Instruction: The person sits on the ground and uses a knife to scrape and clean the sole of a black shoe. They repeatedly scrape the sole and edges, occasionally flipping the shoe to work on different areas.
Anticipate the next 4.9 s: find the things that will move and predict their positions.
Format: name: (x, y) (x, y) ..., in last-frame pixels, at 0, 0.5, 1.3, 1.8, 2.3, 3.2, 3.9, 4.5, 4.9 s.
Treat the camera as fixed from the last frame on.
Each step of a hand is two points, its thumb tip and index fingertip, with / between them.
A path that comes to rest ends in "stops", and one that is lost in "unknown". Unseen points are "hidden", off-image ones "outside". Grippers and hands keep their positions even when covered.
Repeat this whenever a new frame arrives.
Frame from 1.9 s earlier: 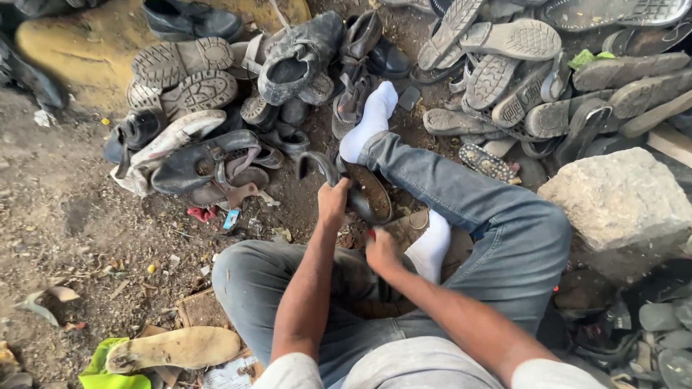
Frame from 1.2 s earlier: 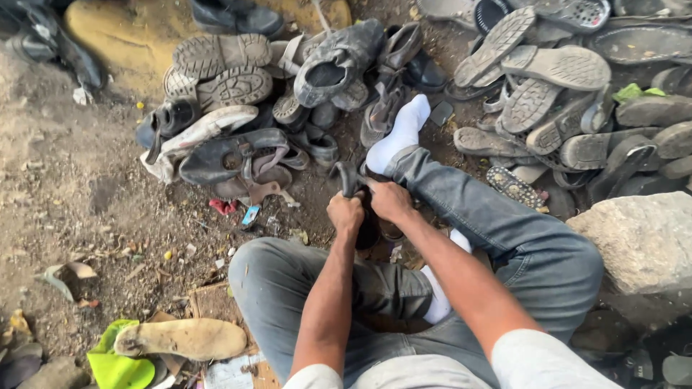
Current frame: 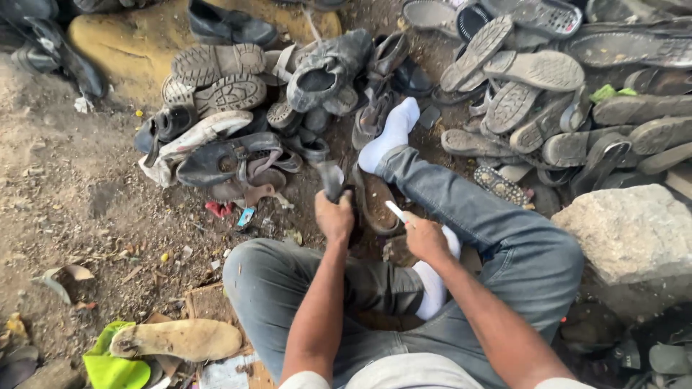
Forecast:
red-handled knife: (399, 214) (388, 213) (376, 222) (369, 205) (395, 206) (438, 212) (407, 196) (370, 190) (366, 195)
black shoe upper: (336, 187) (349, 181) (351, 177) (29, 316) hidden hidden hidden hidden hidden
black strapped shoe: (227, 159) (227, 159) (227, 159) (227, 159) (227, 159) (331, 184) (348, 188) stops
left hand: (347, 192)/(332, 191) (350, 201)/(347, 191) (356, 194)/(353, 190) (91, 268)/(85, 264) (205, 249)/(209, 241) (334, 223)/(335, 219) (343, 202)/(338, 199) (350, 200)/(342, 192) (351, 206)/(346, 198)
right hand: (405, 226)/(401, 215) (390, 224)/(386, 213) (380, 230)/(375, 217) (362, 215)/(372, 221) (379, 222)/(386, 226) (427, 205)/(427, 217) (413, 210)/(416, 225) (381, 198)/(383, 201) (375, 201)/(377, 205)

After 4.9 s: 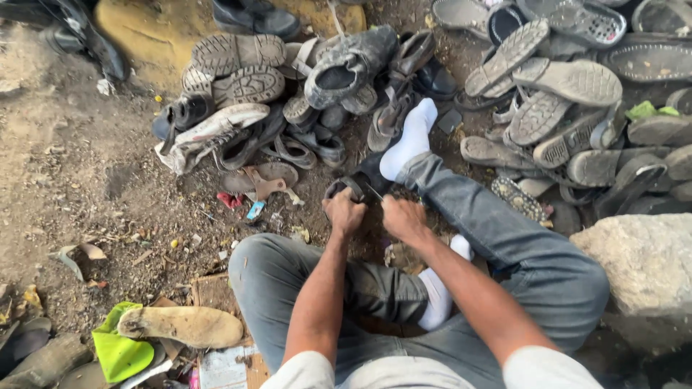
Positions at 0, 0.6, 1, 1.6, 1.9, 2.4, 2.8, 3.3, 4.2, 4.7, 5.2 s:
red-handled knife: (378, 196) (375, 203) (372, 205) hidden hidden hidden hidden hidden hidden (406, 219) hidden
black strapped shoe: (357, 184) (358, 183) (360, 184) (359, 184) (358, 184) (372, 198) (381, 197) (386, 199) (402, 202) (399, 198) (360, 207)
left hand: (361, 205)/(357, 197) (363, 207)/(355, 199) (362, 205)/(353, 199) (362, 200)/(352, 197) (363, 197)/(354, 191) (389, 215)/(382, 211) (396, 213)/(392, 209) (404, 213)/(405, 211) (407, 193)/(409, 186) (396, 227)/(402, 220) (384, 201)/(380, 195)
right hand: (386, 203)/(389, 207) (378, 205)/(380, 213) (375, 209)/(378, 220) (366, 219)/(368, 220) (364, 231)/(364, 228) (386, 225)/(386, 222) (397, 237)/(400, 240) (404, 251)/(403, 246) (393, 239)/(393, 239) (403, 232)/(401, 232) (384, 202)/(387, 205)

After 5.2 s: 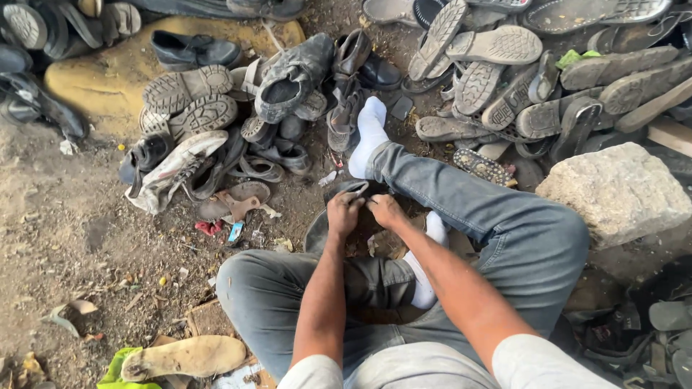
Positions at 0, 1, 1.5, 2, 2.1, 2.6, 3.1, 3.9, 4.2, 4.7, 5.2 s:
red-handled knife: hidden hidden (361, 217) (355, 215) (351, 215) (361, 214) (371, 214) hidden hidden (375, 255) (364, 207)
black strapped shoe: (337, 207) (340, 195) (336, 190) (332, 192) (329, 192) (332, 197) (335, 187) (338, 196) (341, 195) (344, 199) (318, 200)
left hand: (362, 198)/(357, 193) (348, 183)/(346, 182) (330, 185)/(331, 181) (322, 182)/(326, 178) (320, 183)/(324, 179) (352, 213)/(335, 206) (359, 201)/(352, 201) (350, 202)/(345, 207) (348, 199)/(342, 204) (340, 198)/(344, 199) (342, 214)/(328, 215)
right hand: (362, 199)/(366, 201) (362, 211)/(365, 212) (360, 221)/(364, 226) (356, 221)/(360, 227) (353, 222)/(357, 227) (360, 237)/(365, 238) (371, 213)/(374, 217) (363, 230)/(369, 236) (366, 240)/(371, 245) (371, 257)/(374, 264) (370, 219)/(364, 210)

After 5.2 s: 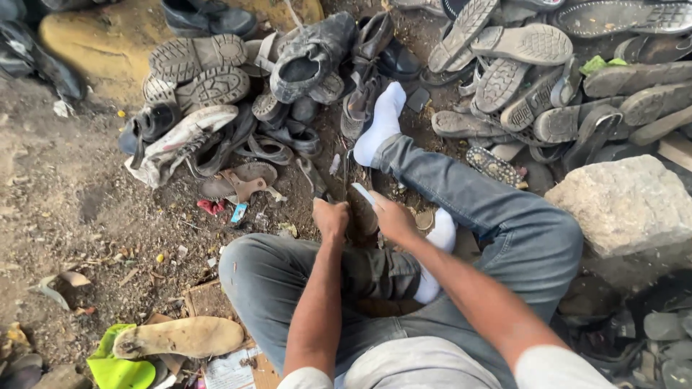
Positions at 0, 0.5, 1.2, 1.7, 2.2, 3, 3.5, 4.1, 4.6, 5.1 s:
red-handled knife: (368, 198) (357, 216) (389, 235) (394, 197) (600, 111) (377, 193) (364, 183) (354, 178) (357, 185) (358, 204)
black strapped shoe: (321, 187) (321, 203) (270, 253) hidden hidden hidden hidden hidden hidden hidden
thin dark-rimmed shoe sole: (364, 200) (364, 200) (364, 200) (366, 191) (517, 96) hidden hidden hidden hidden hidden
small dark strapped shoe: (267, 149) (267, 149) (267, 149) (267, 149) (272, 150) (338, 179) (341, 174) stops
left hand: (344, 203)/(329, 203) (338, 216)/(328, 210) (285, 257)/(278, 254) (198, 261)/(200, 250) (288, 151)/(273, 155) (330, 198)/(332, 187) (346, 190)/(344, 181) (349, 196)/(350, 191) (348, 197)/(350, 192) (345, 192)/(342, 184)
right hand: (373, 210)/(367, 200) (368, 221)/(358, 212) (403, 243)/(396, 231) (377, 205)/(391, 211) (556, 121)/(556, 130) (383, 205)/(382, 219) (376, 195)/(377, 198) (367, 183)/(366, 185) (368, 191)/(369, 197) (355, 197)/(358, 204)

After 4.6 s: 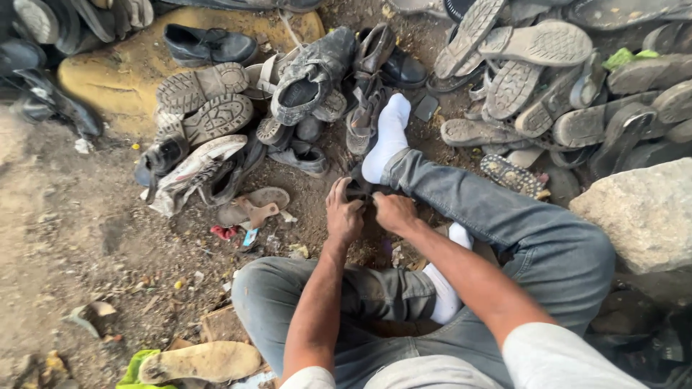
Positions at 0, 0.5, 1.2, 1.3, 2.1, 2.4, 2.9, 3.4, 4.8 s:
red-handled knife: (370, 196) (371, 215) (370, 228) (369, 231) (383, 235) (387, 237) hidden hidden (547, 205)
small dark strapped shoe: (358, 190) (354, 189) (356, 192) (358, 195) (387, 208) (385, 205) (382, 204) (388, 196) (395, 199)
left hand: (361, 209)/(363, 204) (358, 204)/(355, 196) (362, 202)/(357, 194) (363, 202)/(360, 195) (386, 200)/(389, 192) (382, 196)/(383, 183) (378, 218)/(385, 206) (388, 218)/(388, 213) (401, 210)/(397, 205)
right hand: (381, 202)/(383, 207) (368, 209)/(372, 215) (366, 223)/(367, 223) (366, 229)/(366, 228) (391, 239)/(393, 241) (391, 242)/(390, 239) (551, 195)/(563, 181) (647, 180)/(650, 180) (537, 234)/(537, 220)

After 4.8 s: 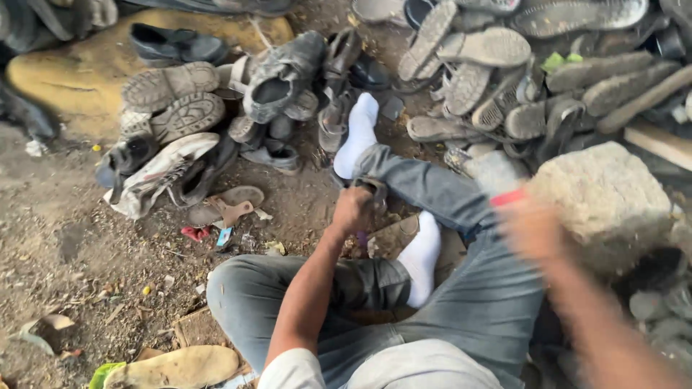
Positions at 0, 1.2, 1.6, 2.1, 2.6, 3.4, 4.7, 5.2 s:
red-handled knife: (504, 194) (365, 221) (366, 216) (359, 198) (358, 203) (352, 228) (356, 239) (365, 201)
small dark strapped shoe: (368, 196) (369, 199) (366, 195) (350, 190) (347, 191) (337, 196) (354, 202) (333, 187)
left hand: (374, 207)/(369, 203) (365, 180)/(365, 182) (357, 204)/(359, 202) (350, 195)/(345, 190) (346, 195)/(343, 192) (337, 213)/(329, 202) (350, 196)/(352, 196) (338, 203)/(329, 200)
right hand: (498, 221)/(496, 209) (366, 227)/(368, 217) (369, 225)/(370, 213) (356, 197)/(358, 194) (358, 208)/(359, 210) (357, 235)/(358, 234) (358, 245)/(360, 245) (373, 212)/(371, 211)

